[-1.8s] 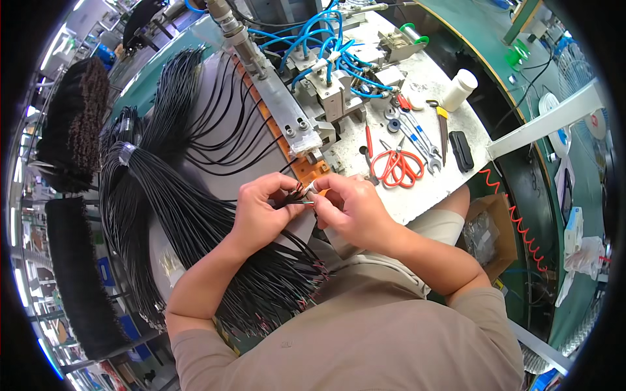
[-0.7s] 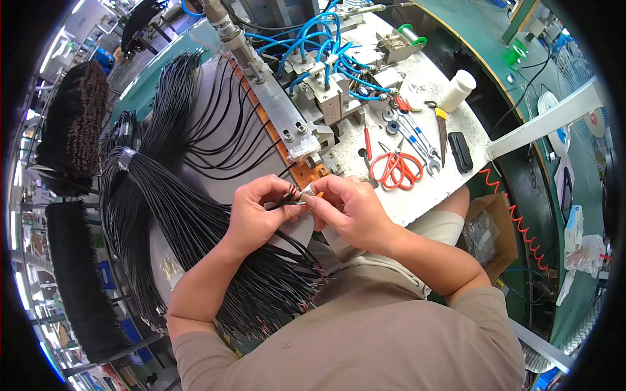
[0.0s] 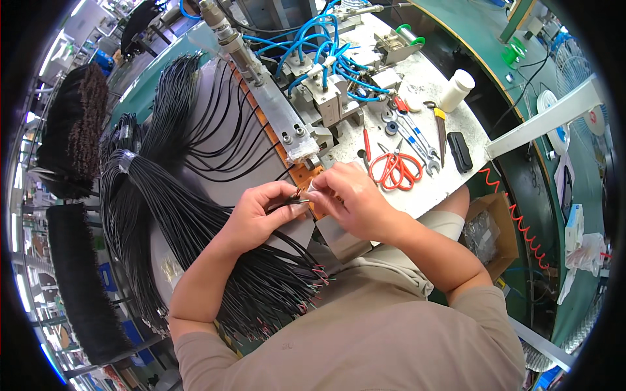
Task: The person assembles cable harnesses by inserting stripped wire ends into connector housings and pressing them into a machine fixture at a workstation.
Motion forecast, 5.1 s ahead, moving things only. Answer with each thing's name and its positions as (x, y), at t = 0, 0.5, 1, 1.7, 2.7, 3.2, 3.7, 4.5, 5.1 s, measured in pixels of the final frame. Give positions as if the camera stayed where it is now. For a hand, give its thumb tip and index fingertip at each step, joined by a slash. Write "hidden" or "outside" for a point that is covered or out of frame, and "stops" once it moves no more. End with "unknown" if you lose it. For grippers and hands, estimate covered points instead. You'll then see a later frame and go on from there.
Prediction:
black cable with stripped end: (291, 198) (305, 187) (308, 186) (308, 188) (309, 187) (309, 187) (310, 187) (310, 188) (281, 174)
black cable with stripped end: hidden (295, 196) (305, 196) (306, 199) (307, 200) (309, 201) (309, 202) (308, 203) (298, 198)
left hand: (298, 208)/(303, 201) (287, 201)/(294, 189) (291, 202)/(297, 191) (289, 205)/(298, 193) (288, 206)/(297, 194) (292, 205)/(298, 195) (292, 205)/(299, 195) (293, 205)/(300, 194) (299, 202)/(311, 181)
right hand: (311, 200)/(317, 192) (333, 168)/(340, 173) (332, 166)/(340, 178) (333, 167)/(340, 173) (330, 165)/(337, 171) (332, 164)/(339, 169) (332, 166)/(338, 172) (337, 165)/(339, 172) (366, 185)/(363, 191)

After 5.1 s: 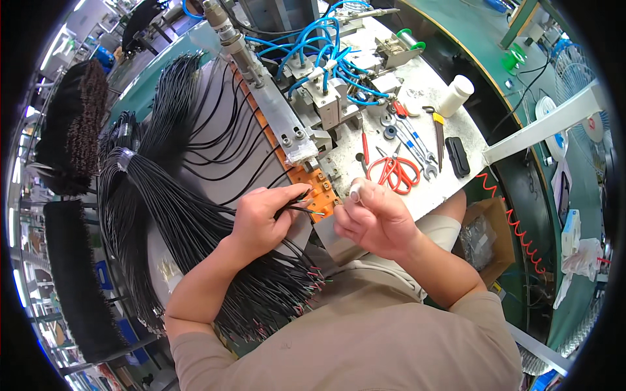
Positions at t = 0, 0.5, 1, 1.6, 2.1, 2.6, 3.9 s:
black cable with stripped end: (295, 200) (294, 199) (294, 203) (292, 200) (305, 189) (307, 188) (299, 194)
black cable with stripped end: hidden hidden hidden hidden hidden (304, 199) (308, 211)
left hand: (296, 205)/(308, 184) (299, 205)/(305, 196) (296, 207)/(301, 194) (298, 207)/(304, 199) (301, 218)/(314, 203) (287, 204)/(295, 191) (294, 210)/(304, 197)
right hand: (363, 188)/(360, 195) (323, 200)/(323, 193) (319, 203)/(317, 196) (310, 199)/(316, 192) (329, 171)/(335, 177) (331, 172)/(338, 178) unknown

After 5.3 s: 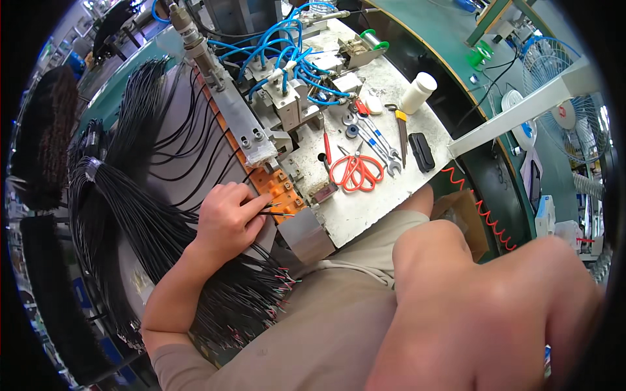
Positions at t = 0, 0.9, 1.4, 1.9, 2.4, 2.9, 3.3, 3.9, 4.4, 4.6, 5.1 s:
black cable with stripped end: (271, 213) hidden hidden (270, 207) (259, 199) (257, 195) (251, 189) (250, 196) (252, 197) (247, 195) (271, 189)
right hand: (519, 381)/(505, 355) (558, 306)/(498, 338) (571, 244)/(512, 301) (480, 162)/(417, 238) (466, 172)/(396, 236) (390, 233)/(404, 235) (365, 251)/(371, 247) (278, 199)/(273, 188) (278, 199)/(278, 195) (276, 201)/(277, 201) (299, 173)/(305, 172)

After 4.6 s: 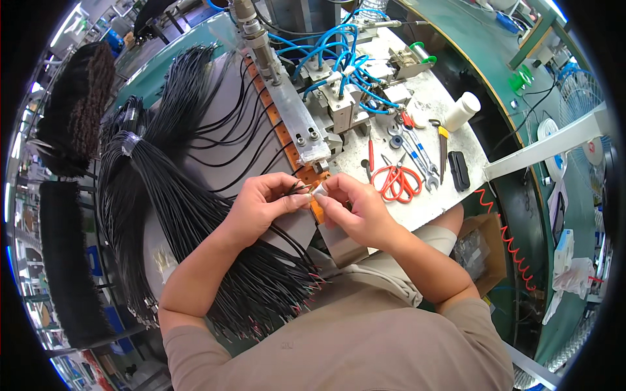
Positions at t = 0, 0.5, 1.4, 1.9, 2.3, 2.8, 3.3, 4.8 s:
black cable with stripped end: (293, 191) (316, 188) (294, 171) (294, 171) (294, 171) (294, 171) (294, 171) hidden
black cable with stripped end: hidden (323, 205) (302, 193) (300, 195) (303, 197) (304, 200) (319, 187) (291, 171)
black cable with stripped end: hidden hidden hidden hidden hidden hidden (329, 212) (303, 196)
left hand: (304, 200)/(307, 192) (303, 221)/(315, 203) (304, 205)/(307, 196) (305, 202)/(308, 193) (306, 202)/(312, 196) (310, 208)/(315, 201) (311, 223)/(324, 210) (302, 200)/(306, 191)
right hand: (320, 200)/(321, 200) (344, 176)/(350, 175) (346, 200)/(350, 203) (325, 203)/(322, 193) (324, 204)/(324, 199) (323, 199)/(329, 192) (343, 174)/(349, 178) (323, 203)/(324, 194)

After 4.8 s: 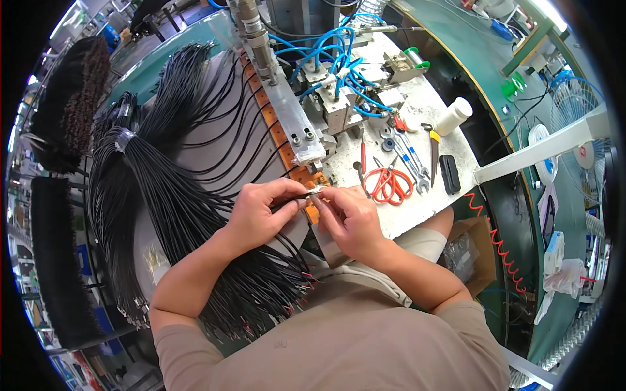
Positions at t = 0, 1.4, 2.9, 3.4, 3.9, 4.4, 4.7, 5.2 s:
black cable with stripped end: (297, 196) (308, 188) (287, 173) (287, 173) (287, 173) hidden hidden hidden
black cable with stripped end: hidden (297, 197) (298, 198) (297, 197) (297, 198) (302, 191) (303, 191) (289, 175)
black cable with stripped end: hidden hidden hidden hidden hidden hidden (314, 266) (307, 203)
left hand: (297, 201)/(301, 192) (291, 202)/(297, 193) (304, 204)/(306, 195) (301, 202)/(302, 192) (299, 202)/(303, 197) (300, 256)/(307, 251) (301, 263)/(305, 256) (307, 214)/(314, 198)
right hand: (318, 203)/(319, 195) (331, 174)/(336, 181) (320, 205)/(319, 196) (318, 201)/(317, 194) (315, 198)/(321, 189) (334, 175)/(339, 182) (330, 172)/(335, 181) (342, 185)/(346, 189)

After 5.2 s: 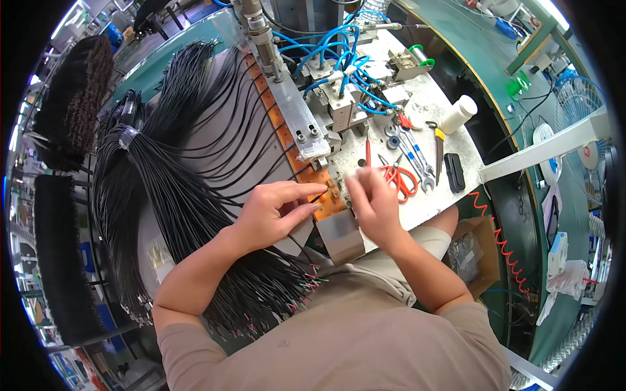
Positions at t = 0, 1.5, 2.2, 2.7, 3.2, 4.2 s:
black cable with stripped end: (311, 200) (302, 201) (309, 189) (312, 187) (292, 170) (292, 170)
black cable with stripped end: hidden hidden hidden (304, 209) (305, 194) (302, 198)
left hand: (312, 211)/(318, 196) (308, 207)/(313, 201) (306, 257)/(309, 251) (309, 214)/(310, 205) (306, 201)/(309, 194) (307, 205)/(310, 196)
right hand: (346, 182)/(351, 186) (326, 204)/(331, 198) (337, 173)/(342, 179) (340, 170)/(345, 177) (329, 205)/(334, 198) (322, 203)/(323, 196)

